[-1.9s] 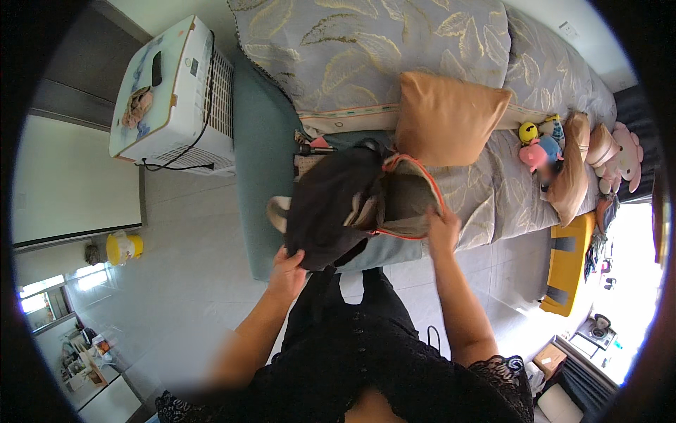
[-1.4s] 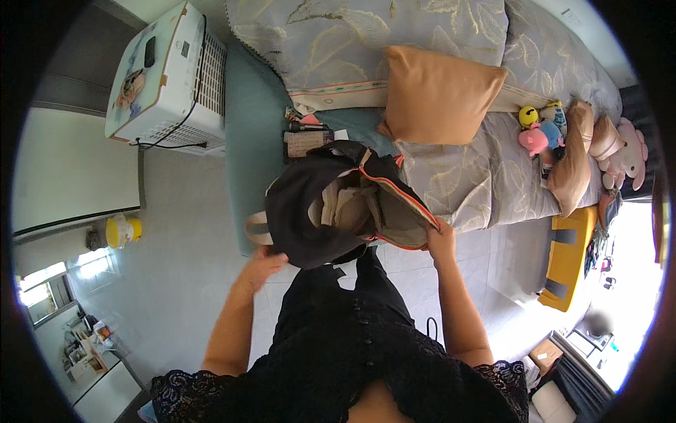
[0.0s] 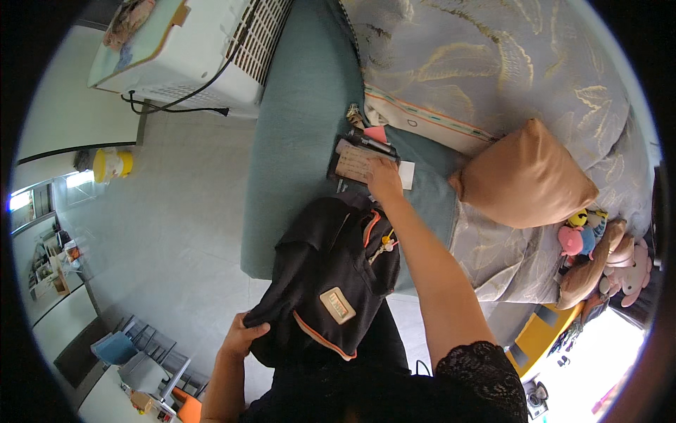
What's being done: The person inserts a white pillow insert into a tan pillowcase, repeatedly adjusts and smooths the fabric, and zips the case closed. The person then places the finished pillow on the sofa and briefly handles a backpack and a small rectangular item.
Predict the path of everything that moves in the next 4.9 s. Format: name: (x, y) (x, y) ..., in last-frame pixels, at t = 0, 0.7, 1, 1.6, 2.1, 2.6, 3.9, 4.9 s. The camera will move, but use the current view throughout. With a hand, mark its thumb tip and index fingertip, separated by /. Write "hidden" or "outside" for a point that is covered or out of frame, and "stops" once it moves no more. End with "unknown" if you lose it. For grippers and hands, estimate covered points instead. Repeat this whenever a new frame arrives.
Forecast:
black backpack with orange zippers: (327, 280) (342, 273) (347, 281) (324, 275) (319, 278) (315, 274) (298, 252) (287, 279)
brown mesh pencil pouch: (359, 164) (354, 172) (367, 172) (339, 330) (449, 259) (391, 284) (404, 283) (404, 339)
left hand: (269, 324)/(273, 311) (306, 311)/(320, 301) (306, 313)/(316, 302) (277, 299)/(302, 286) (247, 278)/(271, 270) (246, 280)/(253, 272) (321, 280)/(318, 260) (370, 349)/(374, 339)
right hand: (365, 176)/(368, 161) (367, 190)/(374, 165) (376, 191)/(390, 170) (349, 341)/(328, 297) (430, 266)/(445, 243) (379, 293)/(398, 267) (398, 287)/(400, 265) (423, 341)/(389, 304)

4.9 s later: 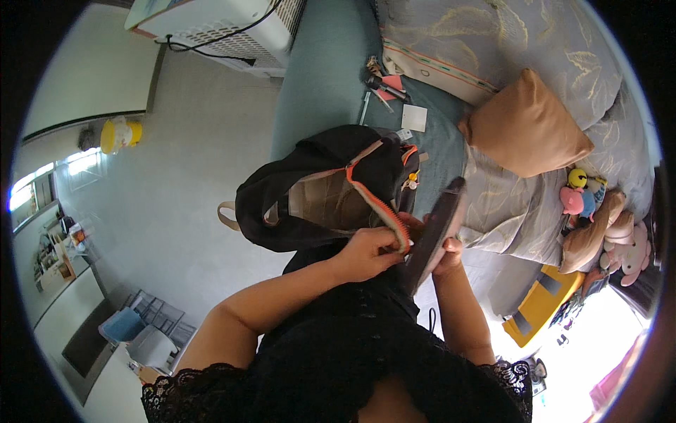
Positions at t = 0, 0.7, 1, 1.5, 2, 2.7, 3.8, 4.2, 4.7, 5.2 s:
black backpack with orange zippers: (322, 188) (320, 187) (336, 184) (358, 193) (361, 194) (347, 188) (338, 176) (326, 176) (347, 171) (330, 173)
brown mesh pencil pouch: (435, 235) (418, 206) (362, 211) (504, 182) (411, 191) (428, 189) (432, 208) (439, 207) (465, 189) (431, 181)
left hand: (400, 257)/(404, 246) (264, 189)/(250, 173) (315, 180)/(317, 175) (320, 181)/(313, 179) (328, 188)/(321, 184) (282, 175)/(266, 168) (316, 181)/(314, 162) (383, 157)/(369, 149) (423, 159)/(431, 159) (405, 201)/(409, 188)
right hand: (450, 245)/(415, 215) (429, 220)/(402, 182) (376, 221)/(356, 190) (497, 190)/(502, 176) (402, 199)/(421, 183) (427, 192)/(422, 183) (419, 216)/(423, 206) (428, 217)/(434, 205) (456, 203)/(458, 185) (430, 183)/(419, 177)

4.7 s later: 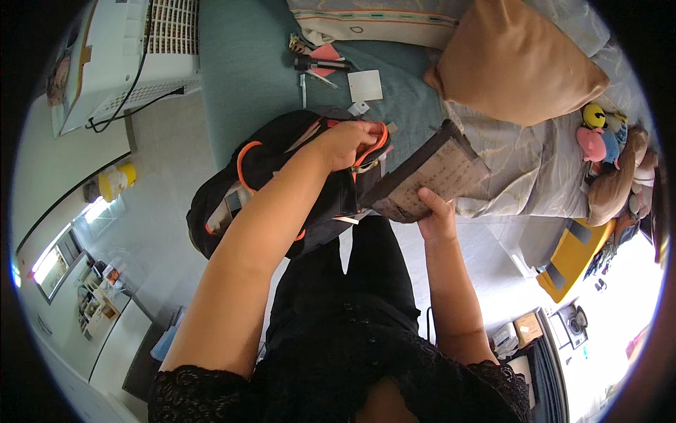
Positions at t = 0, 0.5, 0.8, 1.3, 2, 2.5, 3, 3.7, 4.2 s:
black backpack with orange zippers: (287, 182) (276, 187) (277, 188) (282, 185) (287, 183) (285, 181) (285, 182) (287, 182) (302, 190)
brown mesh pencil pouch: (428, 176) (384, 171) (396, 160) (415, 129) (428, 162) (416, 172) (413, 165) stops
left hand: (377, 139)/(390, 135) (368, 194)/(372, 176) (349, 207)/(344, 194) (338, 201)/(338, 198) (359, 211)/(361, 203) (352, 194)/(351, 191) (336, 196)/(334, 198) (340, 158)/(338, 164) (347, 118)/(339, 112)
right hand: (421, 194)/(427, 165) (388, 170)/(377, 162) (404, 157)/(397, 150) (419, 123)/(414, 117) (437, 164)/(423, 149) (411, 172)/(417, 169) (346, 215)/(352, 211) (348, 206)/(358, 207) (363, 239)/(370, 235)

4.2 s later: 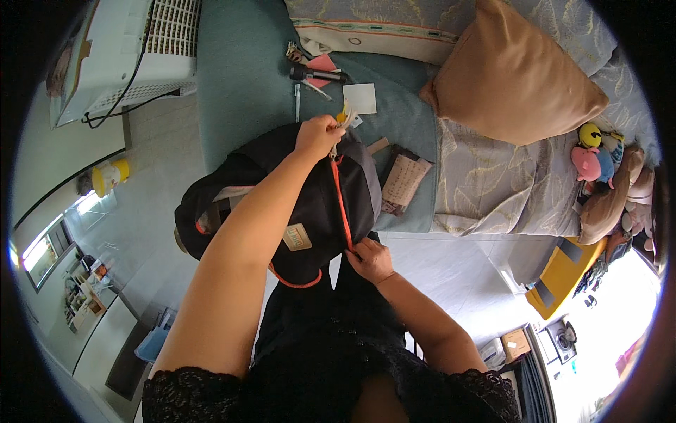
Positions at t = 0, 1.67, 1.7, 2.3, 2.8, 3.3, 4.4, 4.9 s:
black backpack with orange zippers: (290, 201) (282, 191) (280, 190) (294, 209) (272, 209) stops
brown mesh pencil pouch: (405, 181) (306, 232) (306, 232) (304, 187) (303, 201) (287, 198) (276, 197) (274, 194)
left hand: (340, 131)/(332, 124) (362, 277)/(366, 265) (352, 282)/(358, 270) (224, 202)/(241, 202) (234, 205)/(215, 180) (248, 168)/(269, 139) (274, 189)/(271, 176) (251, 186)/(234, 171)
right hand: (349, 253)/(356, 250) (315, 239)/(305, 218) (318, 237)/(307, 217) (298, 195)/(300, 174) (311, 190)/(298, 168) (290, 164)/(292, 167) (286, 191)/(282, 182) (316, 232)/(314, 227)

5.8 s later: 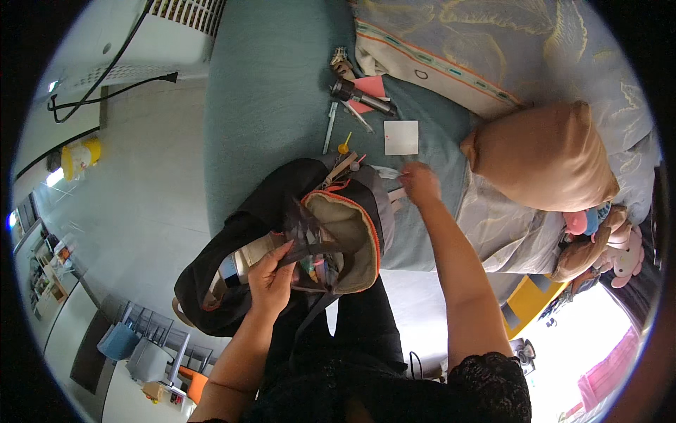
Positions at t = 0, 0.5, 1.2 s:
brown mesh pencil pouch: (315, 249) (345, 230) (351, 220)
clear plastic ruler: (386, 172) (399, 146) (401, 256)
white square notepad: (401, 137) (401, 137) (385, 239)
left hand: (292, 259)/(292, 242) (313, 232)/(314, 214) (331, 234)/(317, 222)
right hand: (401, 177)/(405, 174) (399, 152)/(426, 144) (375, 249)/(394, 239)

